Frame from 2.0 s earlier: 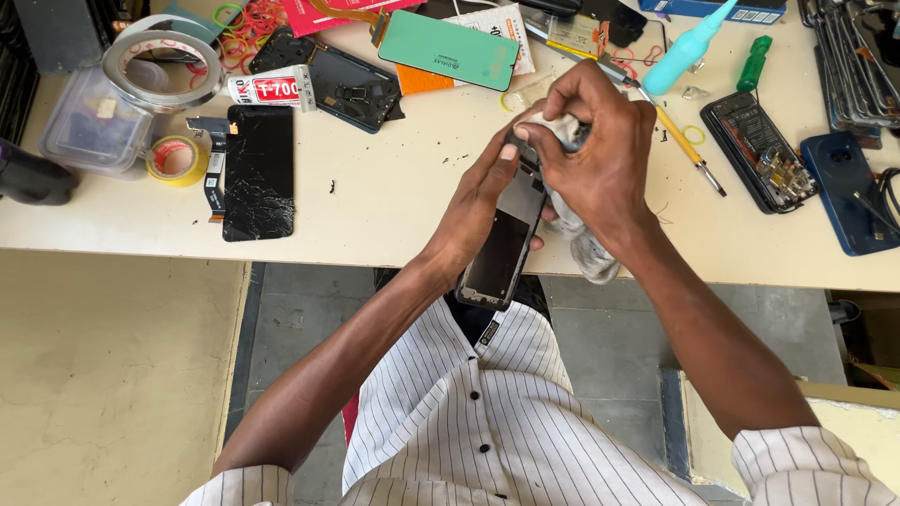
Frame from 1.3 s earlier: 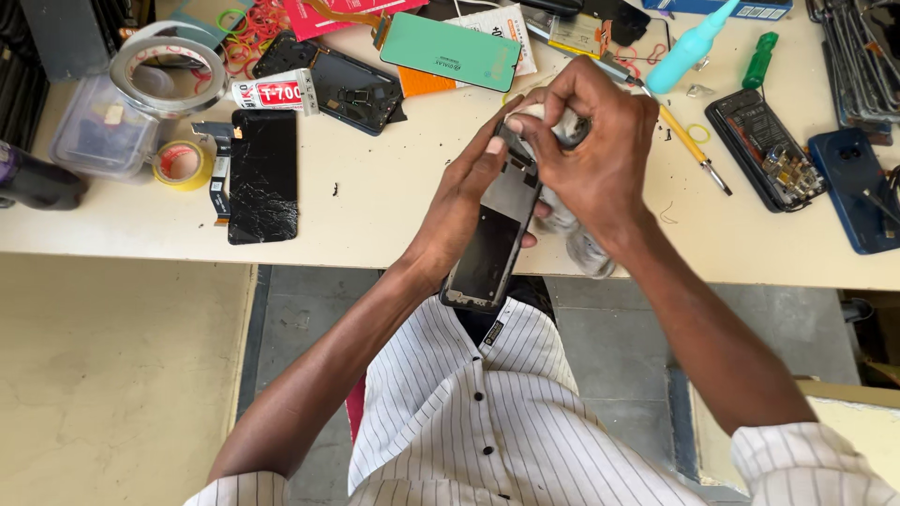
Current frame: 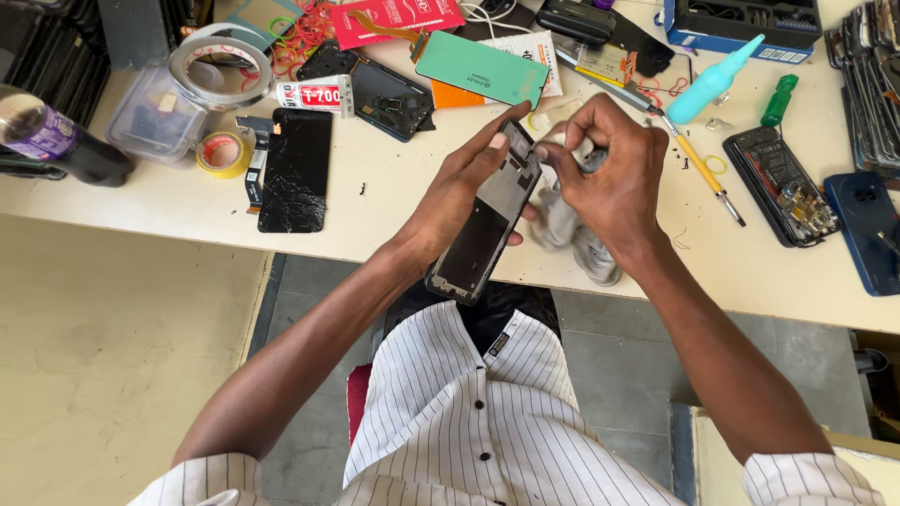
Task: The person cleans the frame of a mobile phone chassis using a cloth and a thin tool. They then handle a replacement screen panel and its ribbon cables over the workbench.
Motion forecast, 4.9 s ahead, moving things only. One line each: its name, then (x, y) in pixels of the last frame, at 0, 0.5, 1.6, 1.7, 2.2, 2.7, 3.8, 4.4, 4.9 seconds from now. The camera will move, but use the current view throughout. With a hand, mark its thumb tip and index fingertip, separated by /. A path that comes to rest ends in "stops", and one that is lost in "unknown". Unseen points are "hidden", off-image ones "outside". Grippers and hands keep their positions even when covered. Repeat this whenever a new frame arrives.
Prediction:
phone chassis frame: (485, 214) (482, 218) (492, 198) (490, 199) (491, 190) (490, 196) (464, 189) (476, 201) (451, 151)
grey cleaning cloth: (571, 225) (562, 218) (553, 208) (554, 204) (544, 202) (548, 194) (540, 198) (541, 181) (533, 200)
left hand: (504, 141)/(525, 106) (496, 139)/(519, 103) (519, 169)/(508, 117) (517, 169)/(508, 114) (512, 154)/(500, 88) (505, 160)/(496, 99) (476, 153)/(485, 133) (486, 152)/(492, 147) (458, 100)/(476, 79)
right hand: (540, 142)/(571, 140) (526, 132)/(563, 133) (523, 141)/(568, 130) (528, 128)/(579, 118) (520, 150)/(573, 150) (525, 145)/(576, 142) (498, 172)/(551, 167) (515, 126)/(567, 122) (504, 197)/(556, 187)

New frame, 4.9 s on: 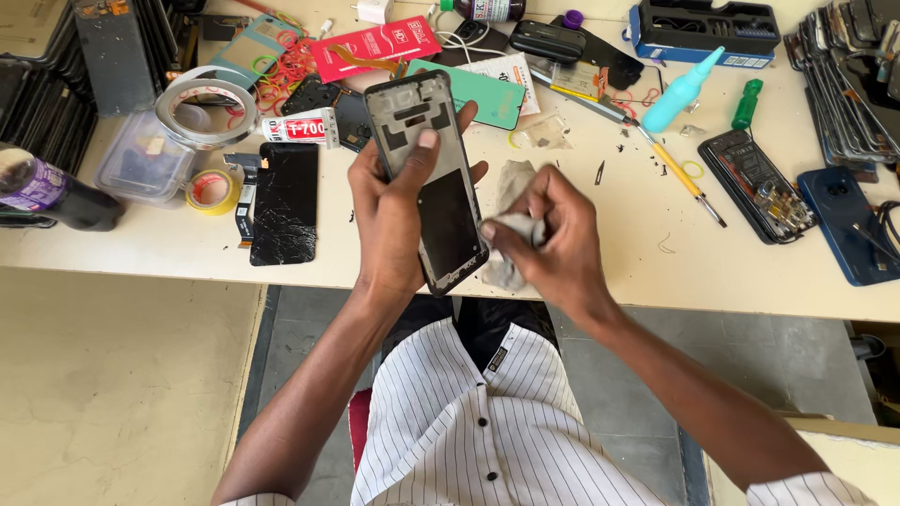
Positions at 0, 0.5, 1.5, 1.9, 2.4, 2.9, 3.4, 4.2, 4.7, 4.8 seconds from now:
phone chassis frame: (427, 183) (439, 177) (389, 151) (433, 234) (445, 253) (448, 259) (455, 245) (480, 250) (464, 229) (462, 228)
grey cleaning cloth: (512, 225) (514, 221) (510, 247) (564, 231) (553, 231) (549, 234) (556, 239) (590, 217) (626, 234) (626, 234)
left hand: (431, 135)/(449, 113) (445, 130)/(463, 111) (281, 147)/(357, 59) (455, 152)/(519, 214) (465, 181)/(509, 201) (469, 175)/(509, 222) (439, 160)/(508, 163) (425, 160)/(525, 141) (413, 160)/(486, 162) (413, 157)/(501, 181)
right hand: (484, 223)/(533, 212) (489, 189)/(540, 180) (498, 212)/(497, 199) (528, 184)/(515, 180) (510, 188)/(518, 168) (500, 185)/(508, 173) (522, 196)/(523, 183) (580, 168)/(579, 146) (640, 145)/(645, 119) (635, 193)/(675, 149)

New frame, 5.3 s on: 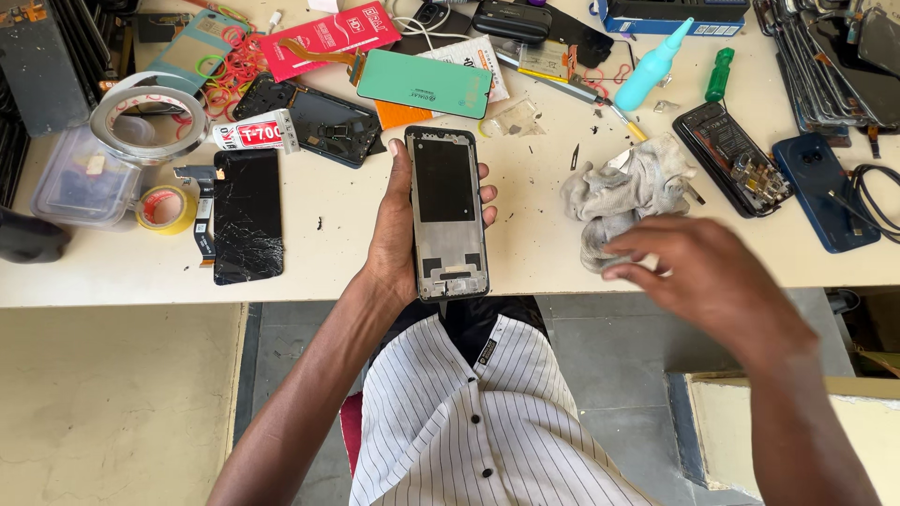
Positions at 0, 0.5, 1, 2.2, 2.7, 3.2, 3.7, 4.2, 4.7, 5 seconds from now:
phone chassis frame: (447, 214) (450, 228) (452, 306) (450, 369) (457, 377) (456, 372) (484, 378) (468, 377) (469, 373) (466, 380)
left hand: (391, 147)/(474, 160) (400, 156)/(482, 167) (426, 235)/(499, 259) (473, 310)/(486, 332) (475, 317)/(488, 346) (464, 321)/(492, 322) (488, 323)/(511, 320) (484, 322)/(509, 345) (472, 323)/(494, 310) (473, 327)/(496, 314)
right hand: (617, 281)/(607, 258) (583, 272)/(581, 246) (501, 328)/(502, 311) (500, 313)/(519, 310) (492, 337)/(496, 328) (496, 382)/(491, 385) (488, 361)/(482, 362) (505, 329)/(507, 323) (488, 370)/(485, 372) (496, 337)/(496, 328)

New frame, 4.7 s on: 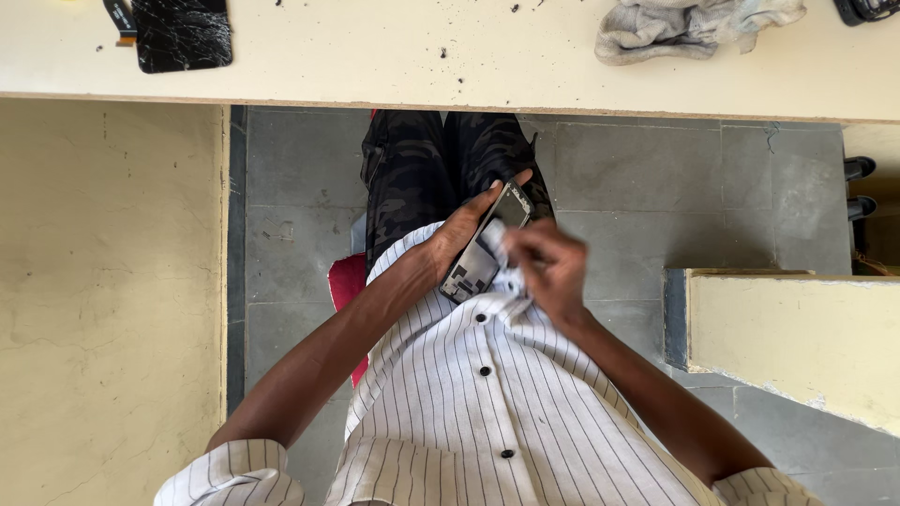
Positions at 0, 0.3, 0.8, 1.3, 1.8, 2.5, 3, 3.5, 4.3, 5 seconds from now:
phone chassis frame: (485, 242) (480, 248) (489, 225) (475, 215) (468, 250) (510, 201) (563, 90) (553, 15) outside outside
grey cleaning cloth: (695, 28) (695, 28) (695, 28) (695, 28) (695, 28) (695, 28) (695, 28) (813, 30) outside outside
left hand: (499, 183)/(525, 178) (499, 188)/(526, 183) (495, 164)/(520, 156) (475, 151)/(506, 147) (481, 184)/(510, 188) (511, 91)/(595, 105) outside outside outside outside
right hand: (508, 238)/(504, 239) (523, 204)/(525, 193) (499, 248)/(490, 246) (488, 280)/(483, 278) (495, 250)/(495, 249) (660, 145)/(669, 141) outside (724, 40)/(732, 3) outside outside

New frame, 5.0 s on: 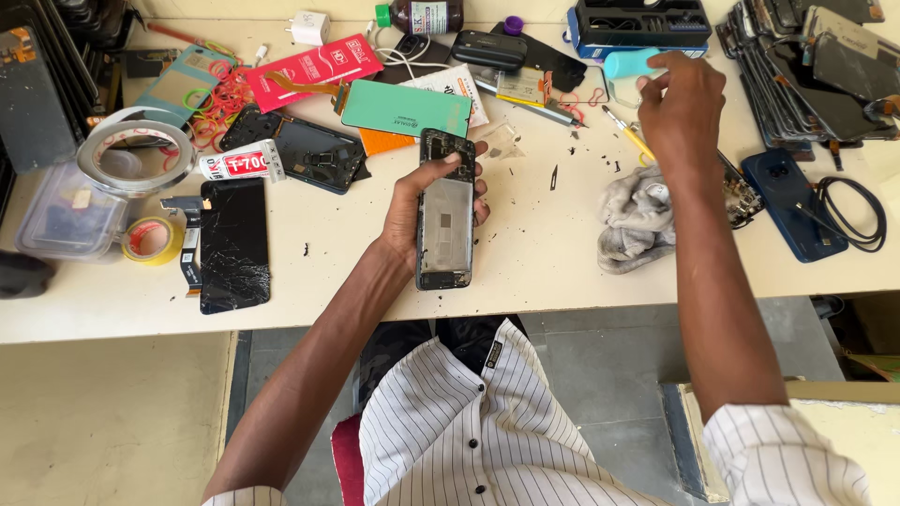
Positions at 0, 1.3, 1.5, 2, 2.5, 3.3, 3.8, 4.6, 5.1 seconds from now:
phone chassis frame: (446, 209) (501, 189) (496, 190) (495, 191) (446, 214) (337, 281) (86, 425) (246, 364) (378, 223)
grey cleaning cloth: (640, 218) (640, 218) (640, 218) (640, 218) (640, 218) (541, 168) outside hidden hidden
turquoise squeeze bottle: (636, 65) (670, 86) (655, 92) (682, 54) (603, 73) stops
left hand: (454, 155)/(485, 150) (511, 130)/(530, 146) (502, 130)/(524, 139) (500, 149)/(526, 150) (461, 172)/(463, 166) (392, 184)/(402, 173) (88, 349)/(123, 333) (324, 252)/(349, 225) (406, 167)/(432, 163)
right hand: (650, 80)/(648, 68) (657, 83)/(723, 40) (653, 101)/(685, 64) (644, 84)/(673, 53) (672, 102)/(698, 64) (546, 187)/(552, 115) outside (192, 287)/(195, 271) (452, 126)/(451, 135)

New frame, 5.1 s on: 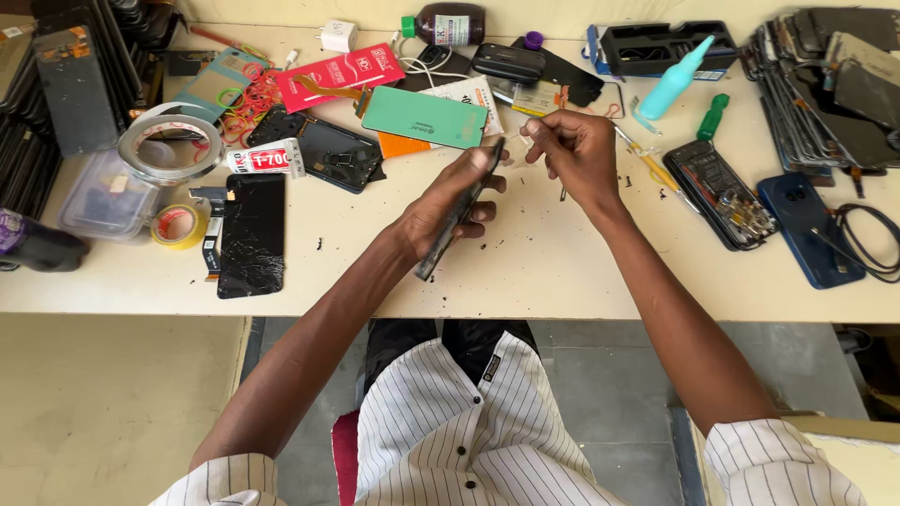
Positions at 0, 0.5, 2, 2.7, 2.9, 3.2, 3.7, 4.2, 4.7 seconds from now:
phone chassis frame: (460, 208) (488, 210) (484, 264) stops
green replacement screen panel with ribbon cable: (425, 117) (465, 111) (563, 226) (567, 172) (528, 219) (526, 208) (539, 213) (508, 188) (506, 178)
thin yellow-handled tool: (523, 110) hidden hidden hidden hidden hidden hidden (581, 121) (590, 118)
left hand: (483, 160)/(506, 161) (471, 142)/(515, 148) (517, 132)/(610, 177) (490, 168)/(546, 158) (500, 156)/(561, 174) (456, 135)/(554, 110) (485, 153)/(574, 175) (478, 141)/(539, 144) (481, 134)/(537, 135)
right hand: (531, 126)/(527, 135) (530, 137)/(529, 109) (622, 245)/(589, 167) (557, 240)/(458, 155) (587, 163)/(525, 88) (608, 189)/(537, 125) (615, 89)/(529, 106) (589, 131)/(573, 116) (584, 117)/(585, 106)

